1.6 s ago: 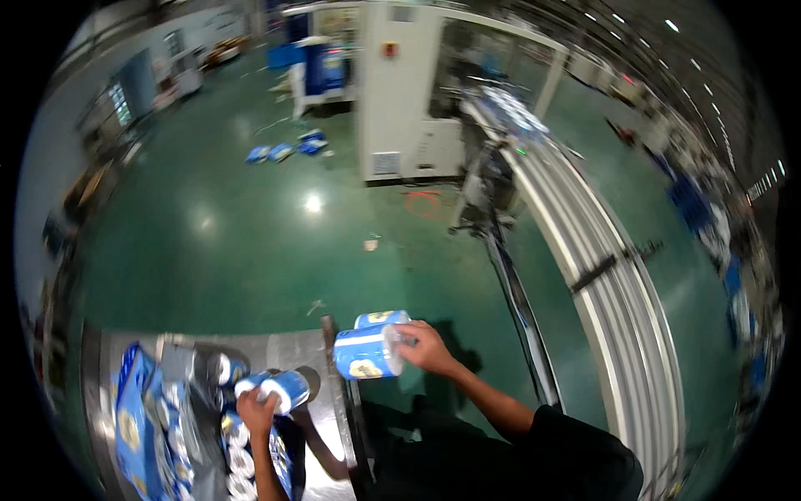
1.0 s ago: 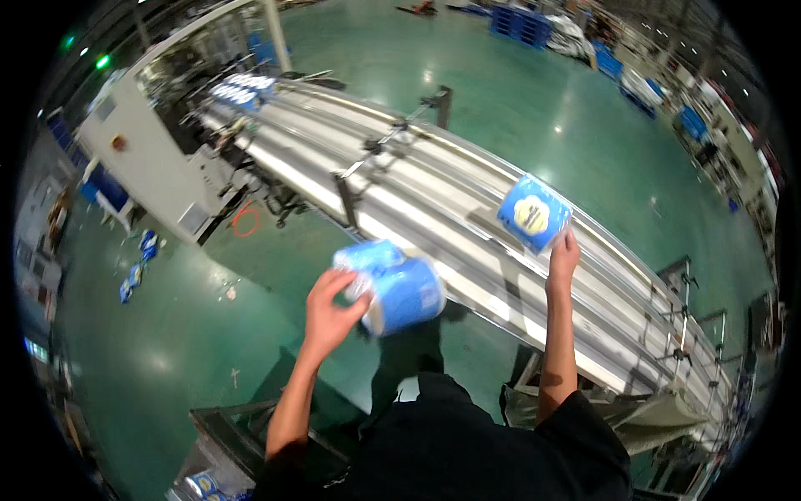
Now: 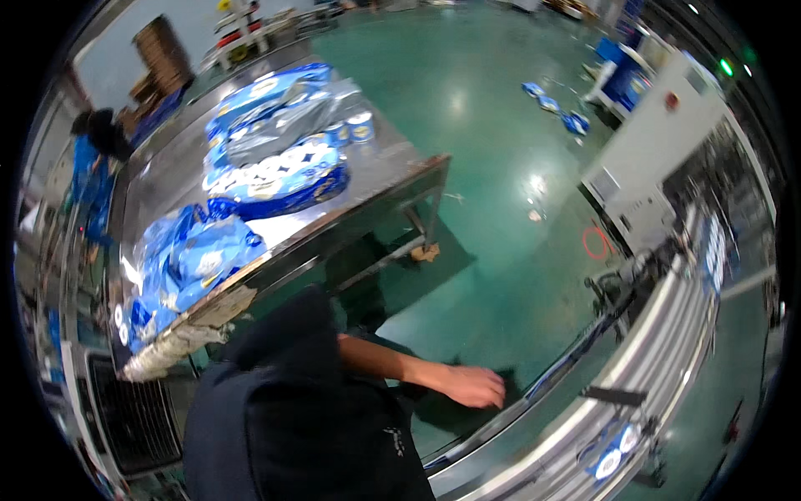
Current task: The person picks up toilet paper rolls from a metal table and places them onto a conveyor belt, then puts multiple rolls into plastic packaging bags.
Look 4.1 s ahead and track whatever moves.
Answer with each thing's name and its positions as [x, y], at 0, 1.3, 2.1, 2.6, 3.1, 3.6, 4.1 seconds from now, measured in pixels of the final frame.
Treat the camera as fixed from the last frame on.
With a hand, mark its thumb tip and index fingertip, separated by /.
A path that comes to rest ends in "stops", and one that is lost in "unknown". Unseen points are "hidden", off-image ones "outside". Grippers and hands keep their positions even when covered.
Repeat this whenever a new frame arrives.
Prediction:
pair of blue-wrapped toilet rolls: hidden [315, 202] [314, 218] [332, 161] [511, 393] outside outside
pair of blue-wrapped toilet rolls: hidden [267, 238] [276, 241] [254, 211] [424, 263] outside [595, 469]
opened blue plastic packaging bag: [278, 183] [280, 227] [282, 214] stops
left hand: [487, 406]/[499, 405] [277, 255]/[276, 251] [285, 242]/[281, 244] [262, 225]/[256, 213] [391, 261]/[409, 244] outside [546, 479]/[558, 478]
right hand: [554, 498]/outside [318, 214]/[316, 208] [310, 229]/[313, 218] [340, 168]/[346, 153] [499, 427]/[509, 429] outside outside

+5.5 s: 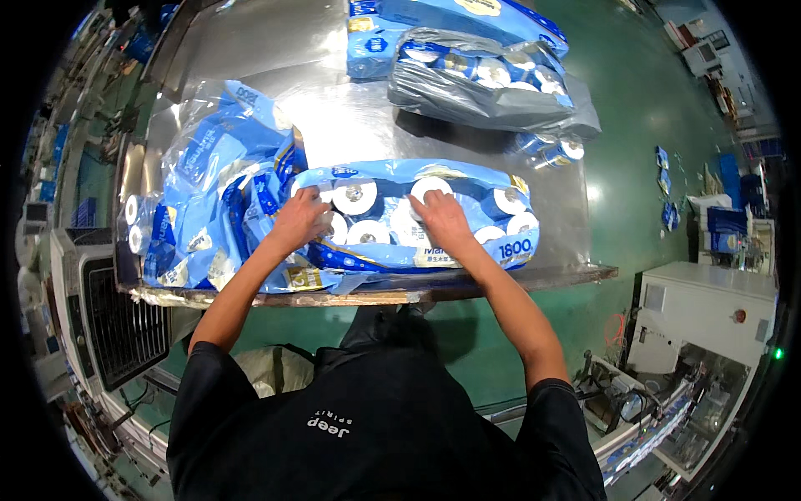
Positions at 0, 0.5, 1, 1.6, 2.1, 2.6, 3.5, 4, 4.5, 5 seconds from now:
pair of blue-wrapped toilet rolls: [433, 207] [468, 227] [450, 226] [522, 261] outside outside hidden hidden hidden hidden
pair of blue-wrapped toilet rolls: [320, 210] [325, 209] [323, 208] [338, 196] outside outside outside hidden hidden hidden
pair of blue-wrapped toilet rolls: [362, 215] [362, 215] [362, 215] [362, 215] [362, 215] [362, 215] [362, 215] [362, 215] [383, 200] [385, 210]
opened blue plastic packaging bag: [413, 217] [413, 217] [413, 217] [413, 217] [413, 217] [413, 217] [413, 217] [422, 212] [432, 219] [432, 219]
left hand: [323, 229]/[328, 210] [322, 229]/[330, 214] [326, 230]/[328, 215] [283, 207]/[283, 177] [518, 460]/[535, 458] outside [387, 281]/[393, 270] [376, 232]/[359, 189] [393, 225]/[399, 203] [397, 226]/[395, 212]
right hand: [431, 217]/[415, 199] [484, 239]/[466, 231] [455, 237]/[442, 232] [520, 293]/[539, 277] outside outside [502, 414]/[508, 406] [474, 246]/[475, 248] [511, 219]/[500, 210] [501, 223]/[493, 210]

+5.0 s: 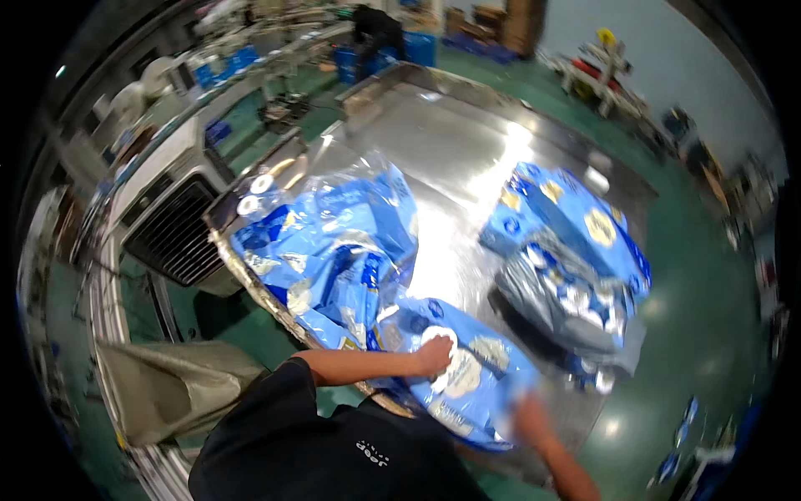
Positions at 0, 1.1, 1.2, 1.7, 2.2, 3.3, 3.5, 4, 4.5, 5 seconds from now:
pair of blue-wrapped toilet rolls: hidden [545, 408] [533, 451] outside outside hidden hidden hidden hidden hidden
pair of blue-wrapped toilet rolls: [438, 351] [448, 311] [469, 333] outside hidden hidden hidden hidden hidden hidden
opened blue plastic packaging bag: [461, 369] [461, 369] [461, 369] [461, 369] [461, 369] [461, 369] [469, 375] [373, 320] [419, 319] [419, 319]
left hand: [437, 367]/[442, 356] [425, 316]/[429, 299] [427, 326]/[437, 309] outside unknown
right hand: [513, 411]/[513, 398] [535, 418]/[536, 410] [531, 465]/[534, 457] outside outside outside outside [552, 453]/[553, 449] [579, 368]/[589, 369] [575, 369]/[586, 371]

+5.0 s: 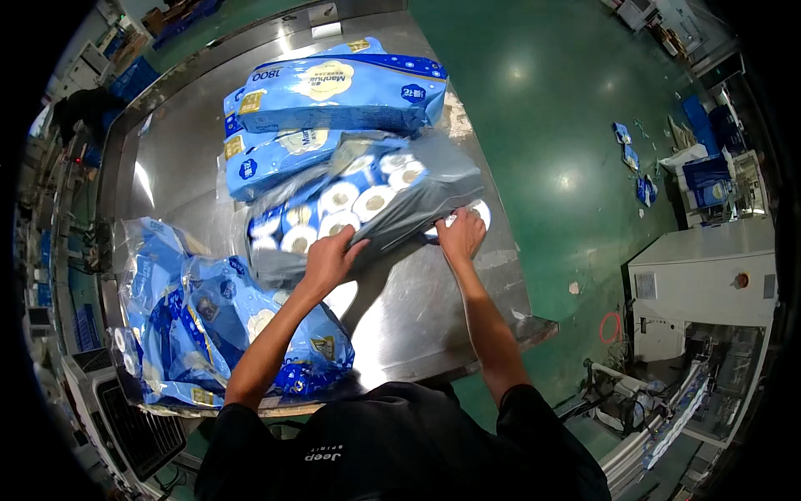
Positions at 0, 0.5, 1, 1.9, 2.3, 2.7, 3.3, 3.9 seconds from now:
pair of blue-wrapped toilet rolls: [461, 222] [442, 239] [497, 311] outside outside hidden hidden hidden
grey plastic bag of toilet rolls: [360, 207] [312, 313] [314, 309] [409, 258] [361, 287] [354, 320] [381, 310] [403, 309]
left hand: [366, 244]/[349, 243] [334, 376]/[328, 373] [378, 305]/[362, 287] [408, 302]/[396, 296] [409, 321]/[406, 314] [441, 361]/[437, 352] [290, 331]/[290, 332] [382, 345]/[387, 327]
right hand: [442, 220]/[459, 211] [432, 244]/[442, 231] [495, 323]/[509, 306] outside outside [553, 441]/[562, 432] [396, 332]/[401, 324] [420, 311]/[401, 300]

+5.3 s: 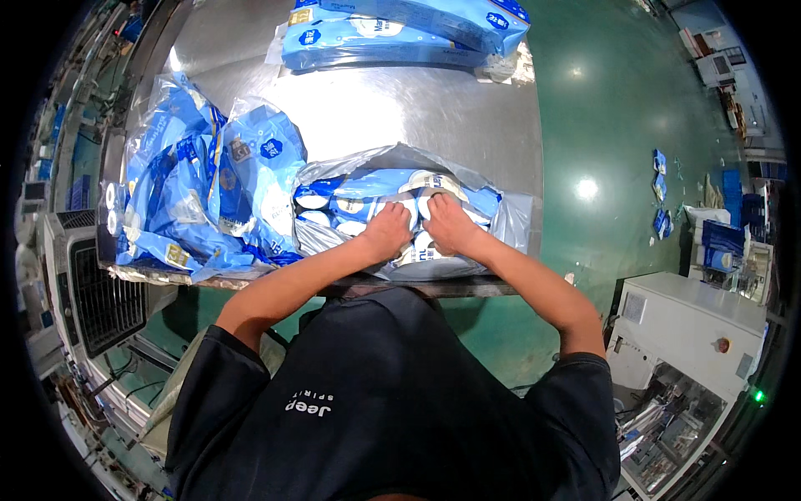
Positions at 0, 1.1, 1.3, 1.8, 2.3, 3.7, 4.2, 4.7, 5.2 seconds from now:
pair of blue-wrapped toilet rolls: [441, 215] [473, 364] [459, 401] [339, 496] outside outside outside outside hidden
pair of blue-wrapped toilet rolls: [398, 220] [420, 188] [474, 278] outside [403, 497] [543, 479] stops
blue-wrapped toilet roll: hidden hidden hidden outside outside [591, 474] [581, 479] [619, 461] [632, 447]
blue-wrapped toilet roll: hidden hidden hidden outside outside [577, 480] [562, 487] [580, 475] [585, 470]
left hand: [396, 245]/[398, 236] [396, 197]/[398, 174] [459, 284]/[469, 262] outside outside [592, 466]/[594, 465] [576, 474]/[579, 471] [622, 457]/[615, 455] [633, 431]/[623, 431]
right hand: [438, 236]/[437, 226] [465, 390]/[477, 386] [447, 425]/[451, 423] outside outside [560, 469]/[561, 471] [540, 483]/[544, 482] [552, 477]/[553, 476] [561, 471]/[560, 471]

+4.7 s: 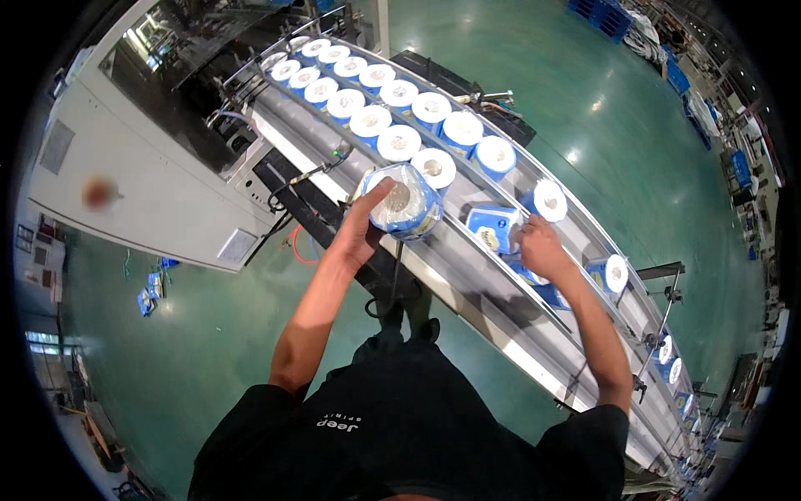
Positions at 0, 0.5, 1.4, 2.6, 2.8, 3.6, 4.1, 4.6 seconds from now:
blue-wrapped toilet roll: [402, 203] [349, 241] [279, 284] [547, 440] outside outside outside outside
blue-wrapped toilet roll: [496, 229] [476, 214] [416, 171] hidden hidden hidden hidden hidden
left hand: [385, 181]/[396, 178] [322, 229]/[347, 223] [284, 289]/[312, 277] [512, 359]/[520, 373] [541, 434]/[538, 436] outside outside outside
right hand: [526, 248]/[522, 244] [503, 225]/[503, 222] [445, 172]/[440, 168] [497, 419]/[545, 401] [503, 463]/[540, 468] outside outside outside

